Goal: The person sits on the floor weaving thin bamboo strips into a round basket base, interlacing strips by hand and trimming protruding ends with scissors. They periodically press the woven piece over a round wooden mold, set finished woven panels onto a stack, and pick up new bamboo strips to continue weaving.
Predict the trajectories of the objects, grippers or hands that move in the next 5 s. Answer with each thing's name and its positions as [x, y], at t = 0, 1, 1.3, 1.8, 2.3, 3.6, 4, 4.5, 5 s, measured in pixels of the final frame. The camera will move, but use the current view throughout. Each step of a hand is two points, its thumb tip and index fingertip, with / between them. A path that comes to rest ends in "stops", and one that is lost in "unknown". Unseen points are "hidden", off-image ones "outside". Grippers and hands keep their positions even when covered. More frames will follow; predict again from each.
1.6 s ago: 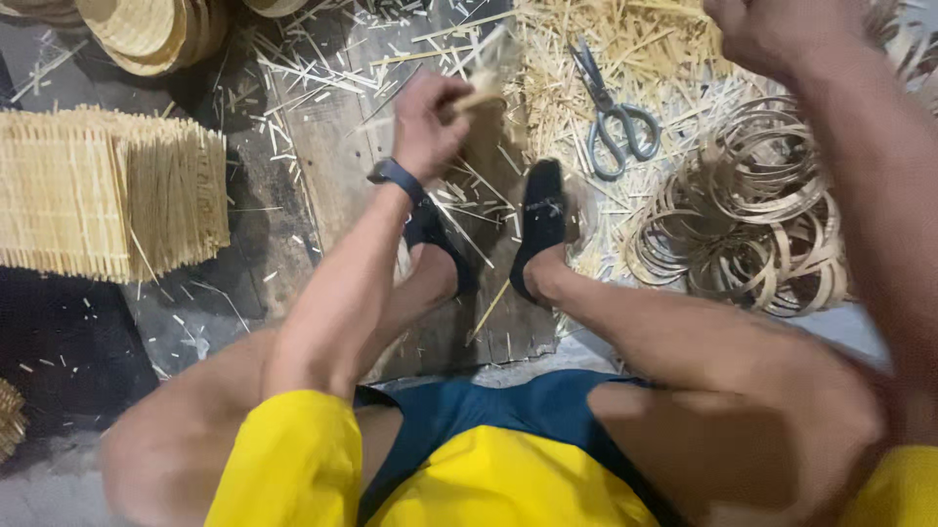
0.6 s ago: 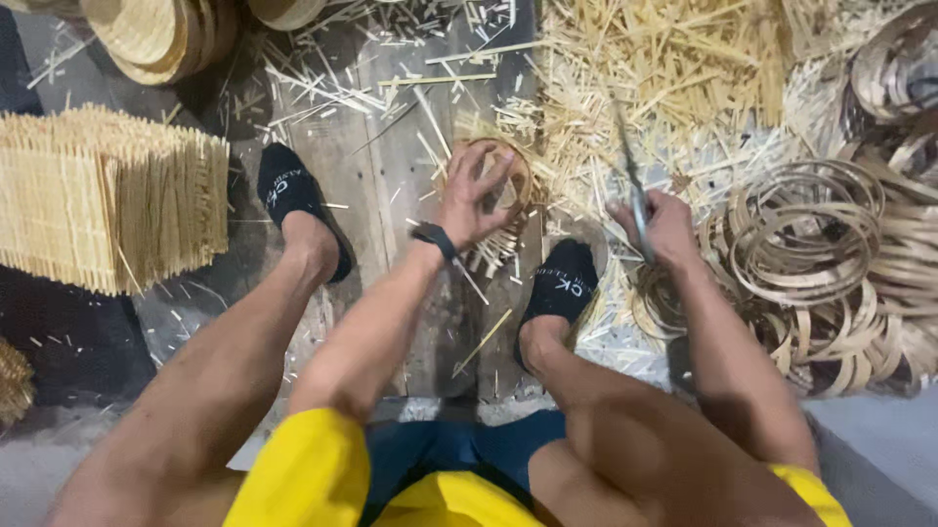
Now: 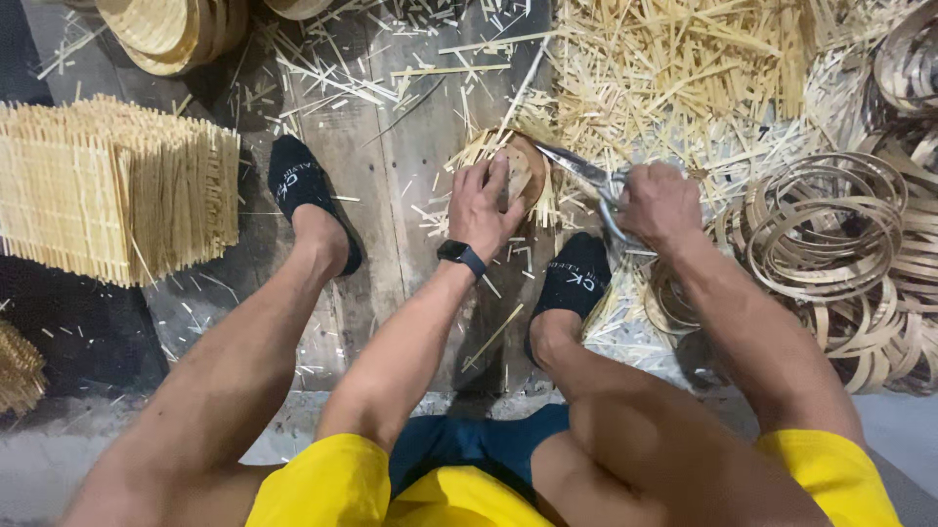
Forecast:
large metal scissors: [602, 183] [596, 171] [596, 175] [595, 168] [583, 169] [587, 165] [627, 146] [654, 153] [653, 149]
round wooden mold with block handle: [509, 174] [500, 184] [502, 184] [494, 177] [498, 179] [504, 178] [495, 183] [495, 183] [511, 217]
small round woven bamboo basket: [503, 170] [496, 171] [499, 177] [493, 173] [498, 176] [504, 176] [495, 183] [495, 183] [517, 197]
left hand: [518, 203]/[501, 154] [522, 205]/[482, 157] [513, 213]/[496, 163] [508, 206]/[480, 150] [497, 209]/[508, 155] [505, 222]/[533, 176] [474, 233]/[438, 170] [564, 87]/[548, 71] [518, 165]/[517, 160]
right hand: [603, 204]/[635, 187] [608, 190]/[631, 167] [598, 194]/[629, 175] [604, 181]/[631, 169] [597, 188]/[623, 170] [599, 190]/[635, 172] [624, 171]/[645, 172] [612, 177]/[630, 160] [542, 196]/[544, 186]

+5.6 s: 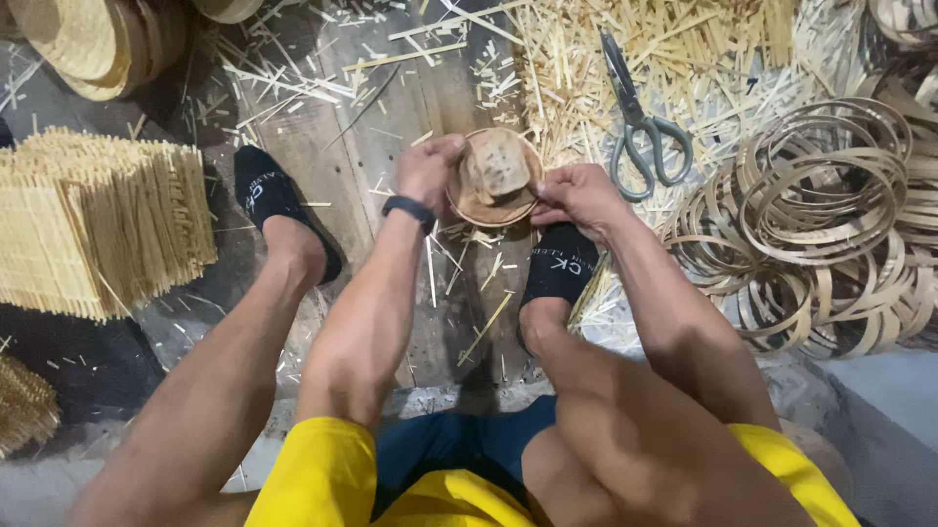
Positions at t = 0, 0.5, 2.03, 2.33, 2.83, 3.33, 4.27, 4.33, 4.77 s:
round wooden mold with block handle: [494, 174] [487, 174] [486, 152] [484, 171] [463, 158] stops
square woven bamboo panel: hidden hidden hidden hidden [15, 205] [31, 194] outside outside outside
bunch of square woven bamboo panels: hidden hidden hidden hidden hidden hidden [36, 191] [37, 208] [65, 219]
left hand: [466, 137]/[469, 132] [472, 196]/[476, 187] [374, 92]/[379, 71] [461, 150]/[455, 137] [129, 190]/outside [66, 223]/[33, 235] outside outside outside
right hand: [533, 180]/[532, 188] [522, 185]/[528, 194] [535, 160]/[529, 166] [525, 136]/[515, 134] [515, 157]/[512, 161] [521, 157]/[521, 172] [526, 164]/[525, 177] stops

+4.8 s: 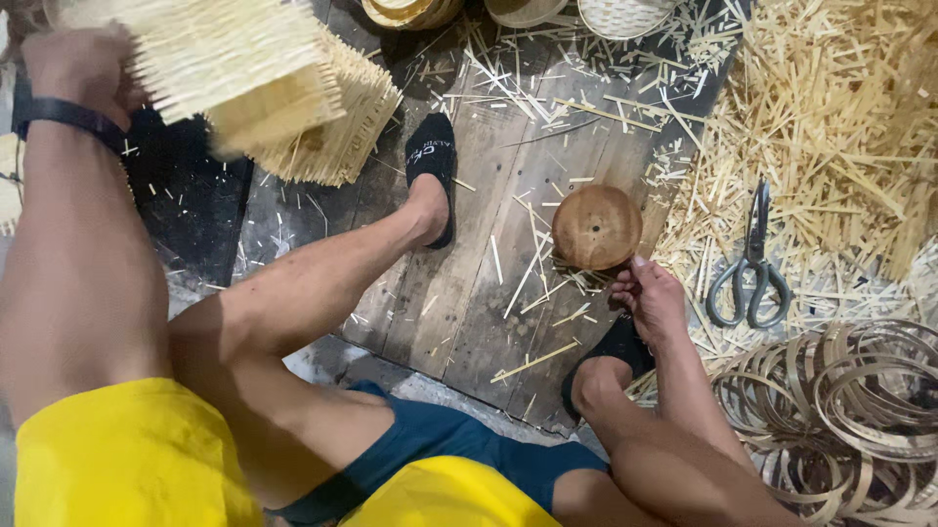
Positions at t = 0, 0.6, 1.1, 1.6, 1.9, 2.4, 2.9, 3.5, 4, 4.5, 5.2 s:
square woven bamboo panel: [220, 47] [591, 218] [596, 233] stops
bunch of square woven bamboo panels: [276, 102] [283, 124] stops
thin bamboo ring: hidden hidden hidden hidden hidden hidden [602, 347] [601, 283] [600, 234] [592, 210] [589, 239]
left hand: [117, 26]/[121, 34] [543, 197]/[538, 177] [548, 229]/[545, 212] [515, 215]/[496, 182] [483, 183]/[467, 158] [645, 239]/[649, 209] [618, 192]/[605, 257] [564, 154]/[582, 191] [588, 153]/[560, 173] [550, 157]/[555, 163] [549, 217]/[547, 210]
right hand: [639, 261]/[630, 269] [642, 254]/[642, 244] [626, 262]/[636, 260] [824, 375]/[853, 384] [858, 479]/[865, 501] [926, 418]/[917, 406] [614, 281]/[627, 270] [649, 198]/[647, 182] [691, 198]/[664, 245] [651, 230]/[653, 226] [637, 251]/[646, 247]

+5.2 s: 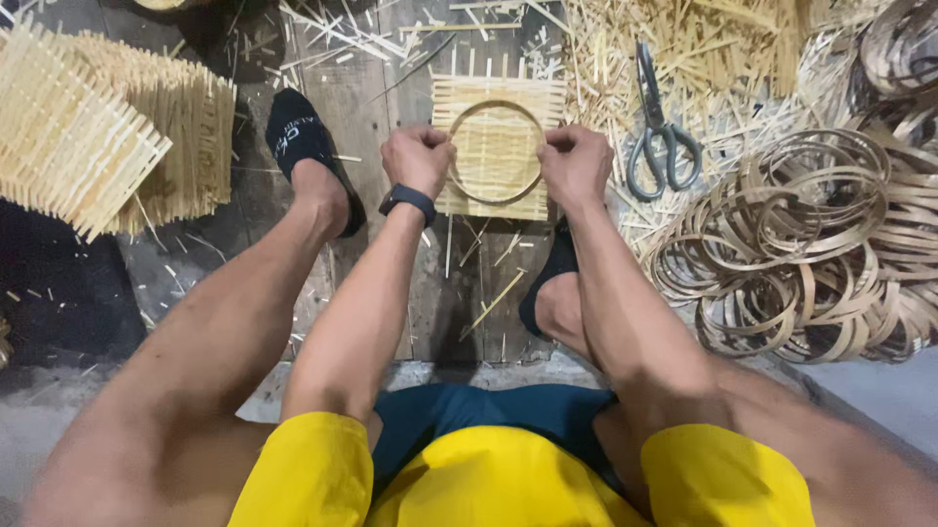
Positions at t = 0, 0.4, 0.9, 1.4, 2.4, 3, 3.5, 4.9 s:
left hand: [448, 145]/[443, 139] [449, 143]/[442, 136] [451, 146]/[445, 136] [450, 139]/[446, 132] [507, 112]/[506, 104] [504, 113]/[505, 106] [499, 103]/[499, 104] [486, 126]/[464, 89]
right hand: [544, 146]/[551, 139] [539, 142]/[545, 134] [538, 143]/[545, 136] [537, 142]/[544, 141] [488, 196]/[485, 213] [483, 196]/[486, 196] [526, 120]/[531, 133] unknown

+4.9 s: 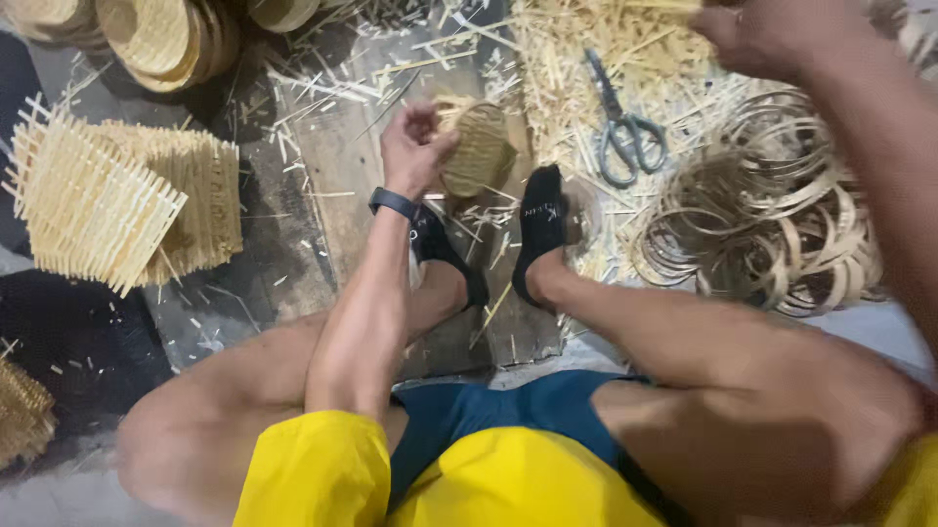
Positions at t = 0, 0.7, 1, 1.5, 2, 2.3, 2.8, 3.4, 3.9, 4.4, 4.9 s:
large metal scissors: [619, 122] [624, 131] [605, 211] [660, 2] outside outside [673, 116] [572, 147] [558, 127] [566, 132] [585, 128]
round wooden mold with block handle: [481, 158] [479, 154] [493, 126] [489, 103] [492, 96] [489, 104] [488, 87] [489, 129] [489, 130] [491, 137] [495, 131]
square woven bamboo panel: [472, 143] [475, 146] [485, 118] [484, 90] [487, 85] [485, 95] [486, 77] [483, 117] [485, 125] [488, 133] [495, 126]
heap of bamboo offcuts: [623, 41] [623, 41] [623, 41] outside outside outside hidden hidden hidden hidden hidden
left hand: [461, 139]/[437, 112] [479, 188]/[466, 148] [496, 158]/[494, 101] [489, 135]/[490, 75] [487, 142]/[495, 74] [485, 146]/[494, 82] [489, 132]/[481, 68] [483, 163]/[504, 110] [516, 155]/[509, 118] [507, 171]/[513, 137] [507, 165]/[492, 113]

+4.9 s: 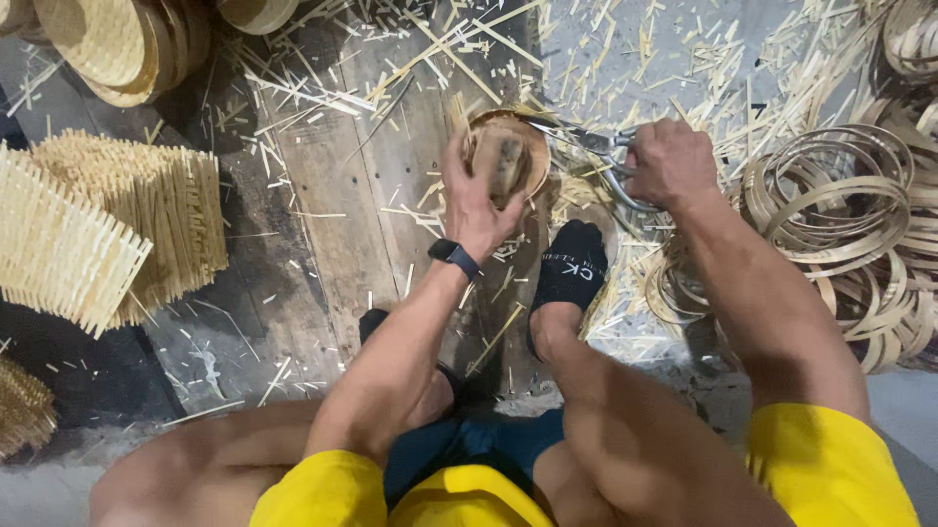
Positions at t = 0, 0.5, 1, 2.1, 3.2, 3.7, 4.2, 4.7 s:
large metal scissors: [607, 148] [598, 149] [589, 154] [576, 142] [701, 113] stops
round wooden mold with block handle: [503, 158] [506, 165] [500, 165] [496, 160] [497, 167] [504, 195] [512, 193] [504, 196]
square woven bamboo panel: [503, 154] [504, 163] [497, 159] [496, 160] [497, 166] [509, 177] [515, 176] [504, 196]
thin bamboo ring: hidden hidden hidden hidden [497, 166] [509, 181] [515, 182] [504, 196]
left hand: [513, 195]/[500, 140] [494, 193]/[506, 135] [525, 181]/[474, 142] [516, 199]/[523, 145] [484, 154]/[470, 125] [488, 150]/[491, 137] [503, 140]/[501, 131] [477, 217]/[487, 201]
right hand: [626, 158]/[643, 140] [616, 172]/[646, 144] [604, 183]/[643, 149] [612, 164]/[638, 140] [643, 147]/[711, 144] [607, 114]/[615, 103] [545, 167]/[552, 163] [544, 191]/[542, 193]

